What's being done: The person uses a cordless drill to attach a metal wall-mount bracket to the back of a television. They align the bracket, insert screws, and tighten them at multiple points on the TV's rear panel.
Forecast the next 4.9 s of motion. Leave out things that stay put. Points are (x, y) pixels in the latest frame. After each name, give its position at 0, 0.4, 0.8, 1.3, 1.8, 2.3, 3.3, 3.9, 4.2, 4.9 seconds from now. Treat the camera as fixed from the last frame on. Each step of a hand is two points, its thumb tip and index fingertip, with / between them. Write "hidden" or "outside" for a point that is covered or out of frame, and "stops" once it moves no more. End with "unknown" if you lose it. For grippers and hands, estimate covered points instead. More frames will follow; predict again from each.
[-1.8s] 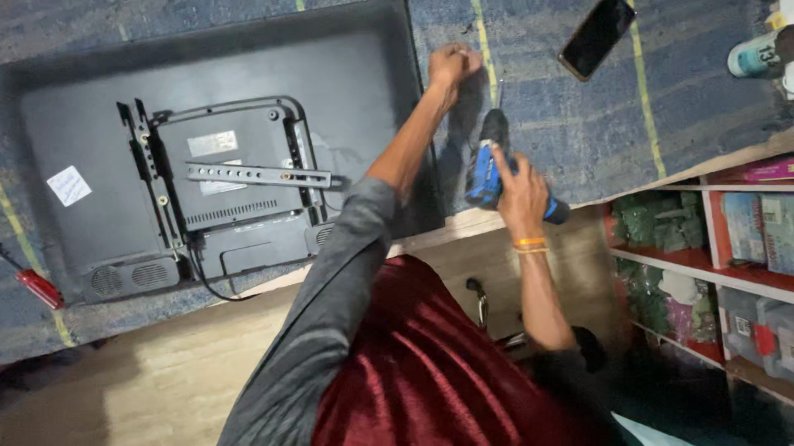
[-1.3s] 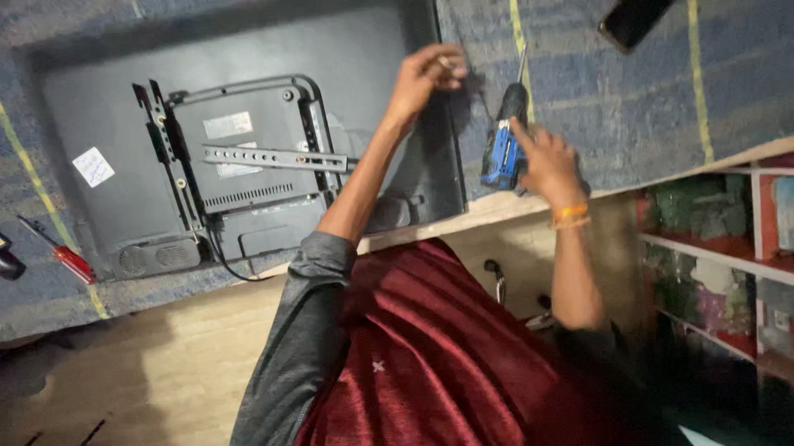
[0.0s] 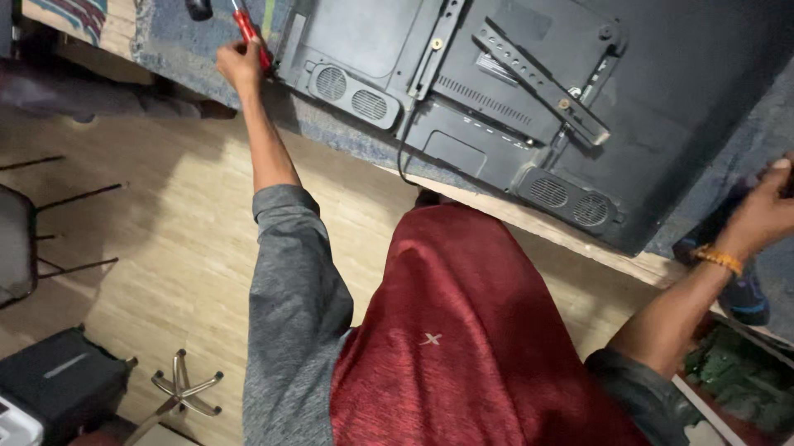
red-handled screwdriver: (247, 27) (305, 23) (488, 138) (515, 137) (500, 145) (510, 132) hidden (559, 117) (607, 173) (541, 151)
left hand: (256, 24)/(244, 30) (304, 32)/(314, 31) (476, 150)/(491, 151) (390, 142)/(386, 151) (434, 155)/(430, 154) (470, 125)/(472, 118) (464, 110)/(472, 103) (424, 109)/(427, 105) (420, 135)/(423, 132) (392, 130)/(379, 121)
right hand: (778, 164)/(776, 158) (625, 117)/(624, 103) (473, 156)/(476, 126) (502, 142)/(526, 112) (485, 153)/(507, 125) (490, 139)/(514, 123) (468, 122)/(484, 100) (542, 125)/(570, 97) (607, 170)/(647, 163) (529, 156)/(565, 146)

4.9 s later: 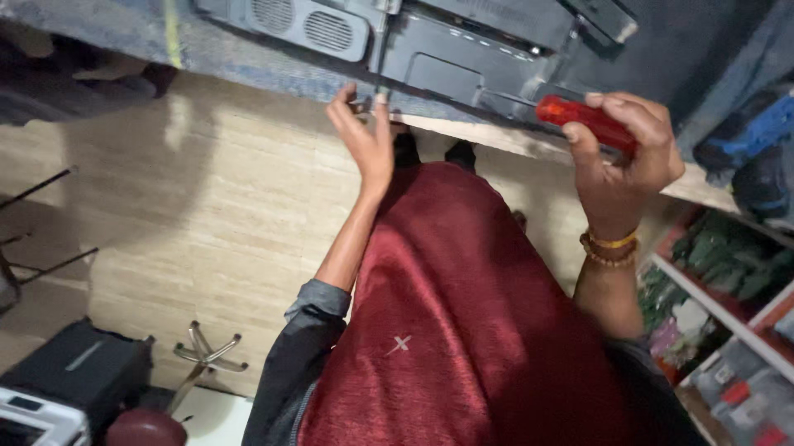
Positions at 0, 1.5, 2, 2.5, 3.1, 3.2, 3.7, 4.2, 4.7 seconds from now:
blue and black cordless drill: (757, 142) (757, 142) (757, 142) (757, 142) (757, 142) (757, 142) (757, 142) (752, 176) (748, 189)
red-handled screwdriver: (577, 118) hidden outside outside outside stops
left hand: (385, 100)/(368, 92) (404, 93)/(404, 69) (399, 82)/(401, 69) (352, 55)/outside (332, 76)/(345, 9) (330, 78)/(344, 10) (338, 79)/(344, 15) (335, 92)/(338, 32) (343, 101)/(348, 38)
right hand: (558, 122)/(606, 105) (406, 79)/(403, 45) outside unknown

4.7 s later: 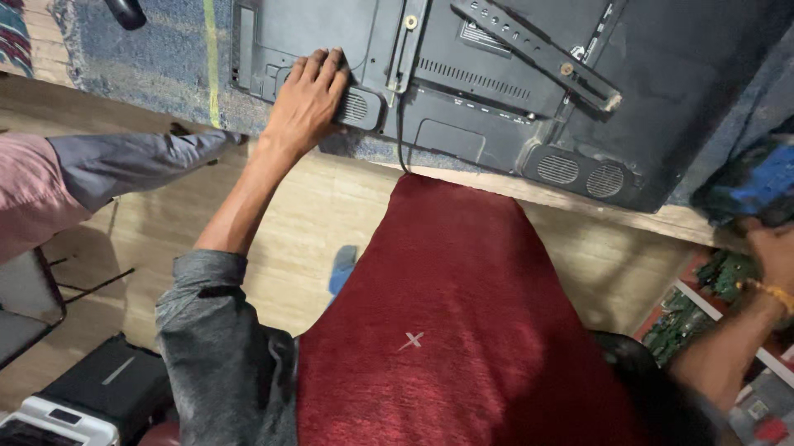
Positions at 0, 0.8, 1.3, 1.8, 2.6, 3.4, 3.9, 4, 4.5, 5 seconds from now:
blue and black cordless drill: (759, 188) (699, 119) (679, 96) (662, 123) (674, 120) (660, 96) (651, 77) (655, 83) (686, 61) (704, 21)
left hand: (340, 128)/(341, 69) (385, 160)/(376, 96) (449, 37)/outside (435, 23)/outside (433, 21)/outside (456, 11)/outside outside outside outside outside
right hand: (729, 227)/(778, 199) (640, 161)/(690, 136) (616, 145)/(680, 110) (610, 163)/(655, 139) (613, 163)/(665, 134) (599, 145)/(661, 99) (589, 137)/(646, 88) (594, 136)/(645, 94) (609, 127)/(659, 88) (602, 113)/(663, 50)

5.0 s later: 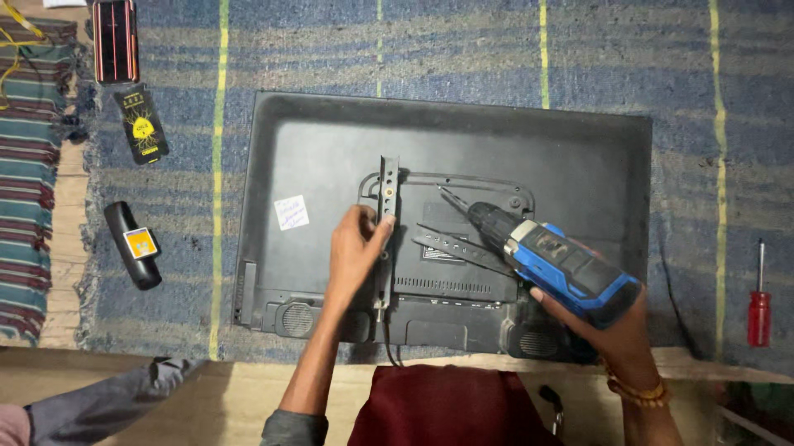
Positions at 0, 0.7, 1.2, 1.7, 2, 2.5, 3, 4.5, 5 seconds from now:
blue and black cordless drill: (558, 263) (552, 266) (544, 268) (528, 267) (509, 246) (435, 163) (422, 147) (412, 168) (479, 187)
left hand: (387, 220)/(368, 219) (405, 223)/(377, 211) (399, 223)/(368, 213) (403, 218)/(373, 205) (403, 216)/(375, 206) (414, 216)/(387, 212) (416, 224)/(392, 224) (417, 221)/(397, 223) (421, 231)/(391, 239)
right hand: (539, 298)/(560, 252) (531, 299)/(557, 261) (527, 300)/(541, 270) (511, 304)/(528, 273) (495, 282)/(507, 245) (446, 207)/(453, 167) (447, 191)/(472, 156) (432, 209)/(432, 174) (487, 237)/(460, 171)

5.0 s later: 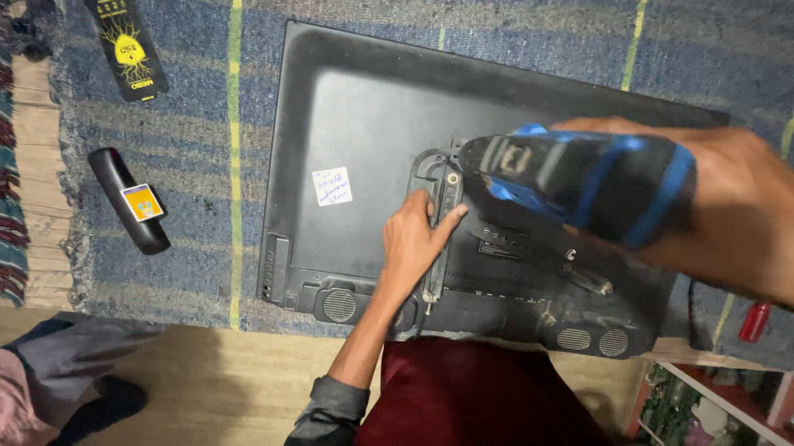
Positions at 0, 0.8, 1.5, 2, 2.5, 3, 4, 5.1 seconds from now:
blue and black cordless drill: (577, 180) (522, 172) (485, 146) (574, 236) (620, 321) (619, 394) (601, 434) (787, 371)
left hand: (466, 209)/(428, 213) (461, 201)/(432, 204) (455, 209)/(428, 208) (373, 352)/(356, 290) (361, 351)/(354, 302) (358, 342)/(353, 284) (264, 252)/(240, 241) (552, 392)/(554, 340)
right hand: (578, 240)/(554, 156) (529, 221)/(517, 142) (528, 203)/(514, 144) (544, 303)/(535, 236) (622, 353)/(613, 339) (593, 439)/(589, 390) outside/(583, 440) (771, 383)/outside

